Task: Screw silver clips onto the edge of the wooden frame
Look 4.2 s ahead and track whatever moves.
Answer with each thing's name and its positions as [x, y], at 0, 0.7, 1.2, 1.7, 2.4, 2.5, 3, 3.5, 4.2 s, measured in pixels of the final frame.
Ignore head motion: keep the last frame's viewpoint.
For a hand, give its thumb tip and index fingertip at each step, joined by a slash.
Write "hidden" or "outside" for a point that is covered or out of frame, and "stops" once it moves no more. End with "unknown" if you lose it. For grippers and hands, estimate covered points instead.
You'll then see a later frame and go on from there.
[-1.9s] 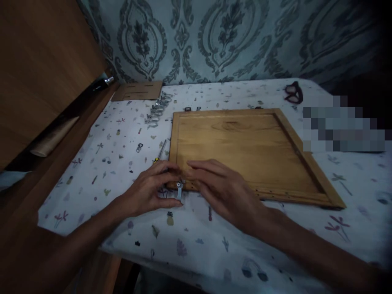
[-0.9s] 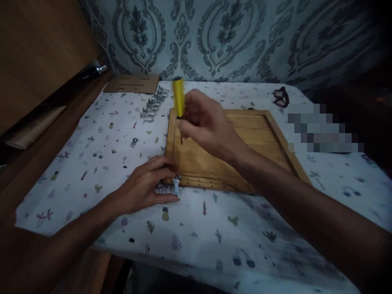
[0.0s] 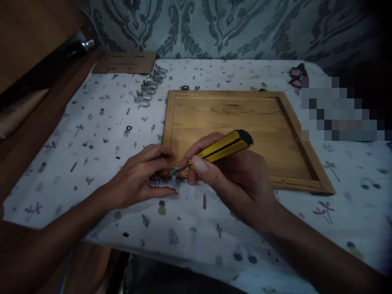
yellow and black screwdriver: [216, 150] [204, 157] [187, 150] [181, 165] [174, 162] [172, 163] [201, 160] [188, 154] [181, 158]
right hand: [191, 159]/[185, 163] [180, 164]/[181, 175] [166, 162]/[171, 152] [165, 172]/[179, 163] [180, 165]/[183, 141] [179, 166]/[174, 145] [195, 151]/[201, 154] [189, 151]/[202, 150] [178, 161]/[189, 146]

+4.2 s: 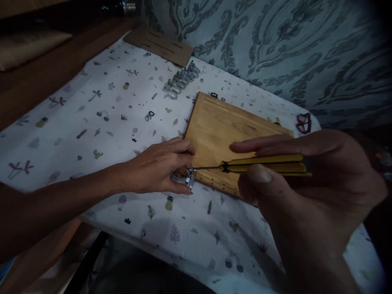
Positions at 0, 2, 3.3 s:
yellow and black screwdriver: [257, 166] [268, 171] [254, 174]
right hand: [236, 166]/[266, 155] [287, 160]/[277, 151] [260, 171]/[255, 159]

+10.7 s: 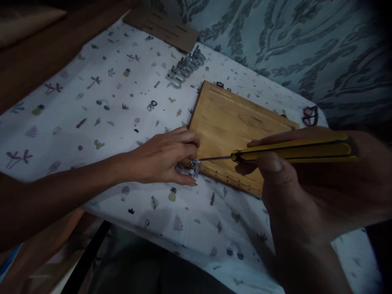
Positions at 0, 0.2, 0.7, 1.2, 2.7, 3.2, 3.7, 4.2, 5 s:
yellow and black screwdriver: [285, 152] [272, 151] [270, 154] [262, 150] [247, 134] [205, 134] [211, 137] stops
left hand: [194, 182]/[191, 164] [194, 182]/[191, 163] [194, 182]/[193, 163] [194, 182]/[196, 162] [194, 182]/[195, 160] [194, 181]/[196, 161] [194, 185]/[203, 160] [193, 182]/[197, 159] [193, 184]/[195, 160]
right hand: [241, 156]/[280, 137] [240, 152]/[265, 138] [234, 149]/[256, 146] [229, 156]/[243, 148] [234, 143]/[226, 146] [215, 148]/[211, 135] [227, 162]/[220, 151] [226, 158]/[217, 150] [207, 179]/[194, 171]

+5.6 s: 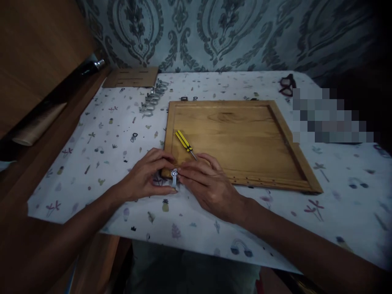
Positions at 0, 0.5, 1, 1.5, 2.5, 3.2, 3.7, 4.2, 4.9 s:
yellow and black screwdriver: [187, 146] [187, 146] [185, 146] [170, 132] [165, 141] [167, 145] [170, 149] [169, 147] [171, 143]
left hand: [176, 192]/[177, 170] [174, 195]/[177, 170] [179, 142]/[186, 136] [167, 119]/[164, 117] [169, 126]/[166, 123] [174, 137]/[173, 129] [174, 143]/[184, 131] [171, 144]/[177, 124] [177, 149]/[179, 119]

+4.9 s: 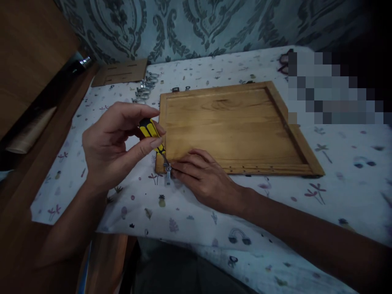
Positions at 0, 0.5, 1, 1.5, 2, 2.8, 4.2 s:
yellow and black screwdriver: [155, 139] [153, 134] [159, 140] [147, 133] [153, 136] [155, 142] [149, 145]
left hand: [161, 145]/[156, 112] [161, 139]/[159, 106] [168, 151]/[172, 118] [141, 168]/[135, 121] [165, 143]/[165, 118] [165, 145]/[169, 124] [158, 152]/[157, 127]

